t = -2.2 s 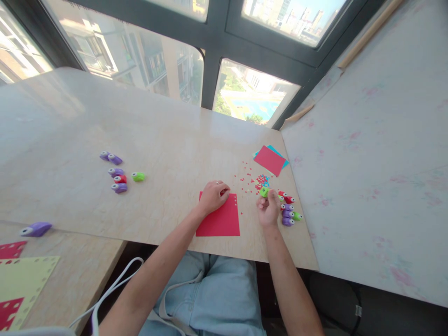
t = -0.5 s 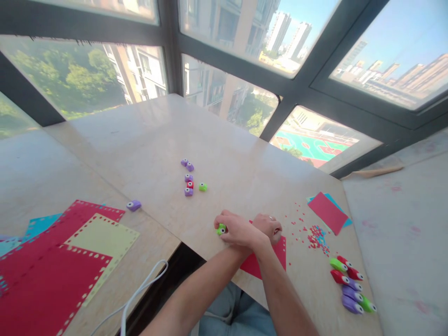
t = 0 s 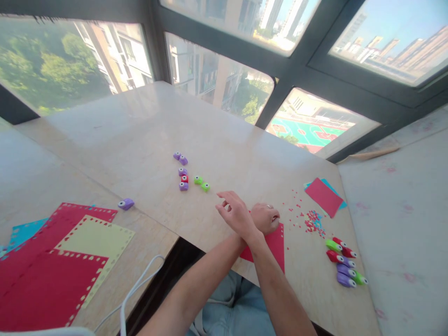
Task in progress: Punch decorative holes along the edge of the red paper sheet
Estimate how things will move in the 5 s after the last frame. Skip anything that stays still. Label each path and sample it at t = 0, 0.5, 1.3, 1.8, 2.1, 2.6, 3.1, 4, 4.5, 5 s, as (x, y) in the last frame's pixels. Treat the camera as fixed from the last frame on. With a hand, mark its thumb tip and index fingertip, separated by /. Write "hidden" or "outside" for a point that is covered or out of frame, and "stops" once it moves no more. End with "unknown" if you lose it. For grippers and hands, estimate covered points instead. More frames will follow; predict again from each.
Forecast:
purple craft punch: (346, 281) (346, 281) (346, 281) (340, 268) (332, 264) (305, 244) (293, 236) stops
right hand: (219, 206)/(215, 196) (272, 233)/(267, 229) (340, 276)/(355, 274) (340, 271)/(343, 267) (329, 262)/(330, 258) (303, 245)/(302, 237) (294, 238)/(290, 228) (294, 241)/(290, 230) (291, 243)/(289, 232) (290, 242)/(290, 235)

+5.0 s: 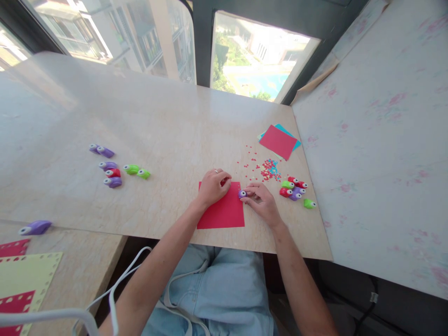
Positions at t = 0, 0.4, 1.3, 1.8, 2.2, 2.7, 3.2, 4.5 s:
right hand: (242, 198)/(243, 192) (242, 201)/(241, 195) (243, 200)/(240, 193) (243, 201)/(240, 193) (249, 195)/(251, 198) (241, 194)/(249, 201) (240, 195)/(250, 201) (238, 200)/(240, 190)

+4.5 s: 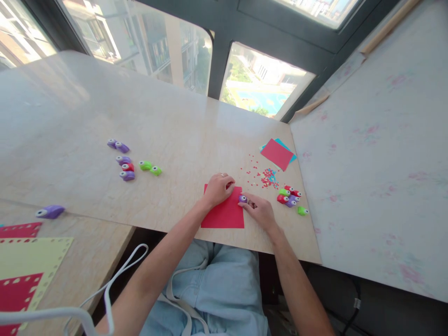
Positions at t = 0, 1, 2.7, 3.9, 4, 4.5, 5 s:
purple craft punch: (243, 199) (260, 194) (166, 206) (139, 172) stops
right hand: (240, 202)/(242, 194) (260, 198)/(258, 194) (164, 216)/(160, 210) unknown

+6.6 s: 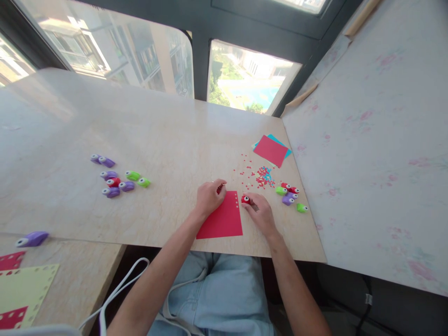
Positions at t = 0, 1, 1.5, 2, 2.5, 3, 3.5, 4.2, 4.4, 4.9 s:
red craft punch: (246, 199) (244, 206) (244, 212) (244, 212) (245, 210) (244, 210) (245, 211) (240, 212) (240, 212) (239, 216)
right hand: (244, 203)/(243, 195) (244, 210)/(242, 202) (246, 215)/(242, 207) (246, 215)/(242, 207) (247, 213)/(244, 206) (246, 213)/(243, 205) (246, 214)/(243, 206) (240, 216)/(240, 207) (240, 216)/(239, 207) (241, 219)/(239, 211)

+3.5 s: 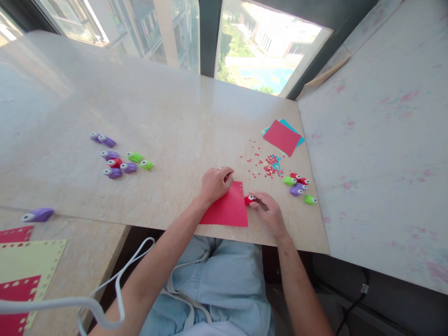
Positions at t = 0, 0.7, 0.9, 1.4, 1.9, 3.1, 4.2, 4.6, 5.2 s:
left hand: (230, 176)/(233, 174) (230, 176)/(234, 174) (231, 176)/(234, 175) (230, 177)/(234, 176) (234, 179)/(235, 179) (238, 187)/(235, 179) (236, 181)/(234, 179) (235, 179)/(234, 179) (233, 178)/(234, 179)
right hand: (251, 202)/(249, 194) (245, 204)/(245, 195) (245, 204)/(244, 195) (246, 208)/(244, 199) (247, 207)/(245, 197) (249, 209)/(243, 199) (246, 209)/(248, 198) (246, 208)/(244, 199) (254, 200)/(257, 209)

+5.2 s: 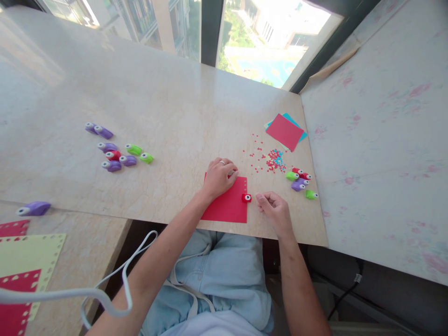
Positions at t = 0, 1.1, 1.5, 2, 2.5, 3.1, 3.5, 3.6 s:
red craft punch: (246, 198) (246, 197) (246, 198) (245, 198) (247, 193) (285, 178) (292, 181) (290, 180)
right hand: (257, 195)/(259, 204) (248, 197)/(257, 209) (246, 197)/(259, 210) (249, 195)/(257, 207) (243, 198)/(242, 189) (287, 176)/(284, 184) (304, 176)/(291, 182) (300, 175)/(289, 180)

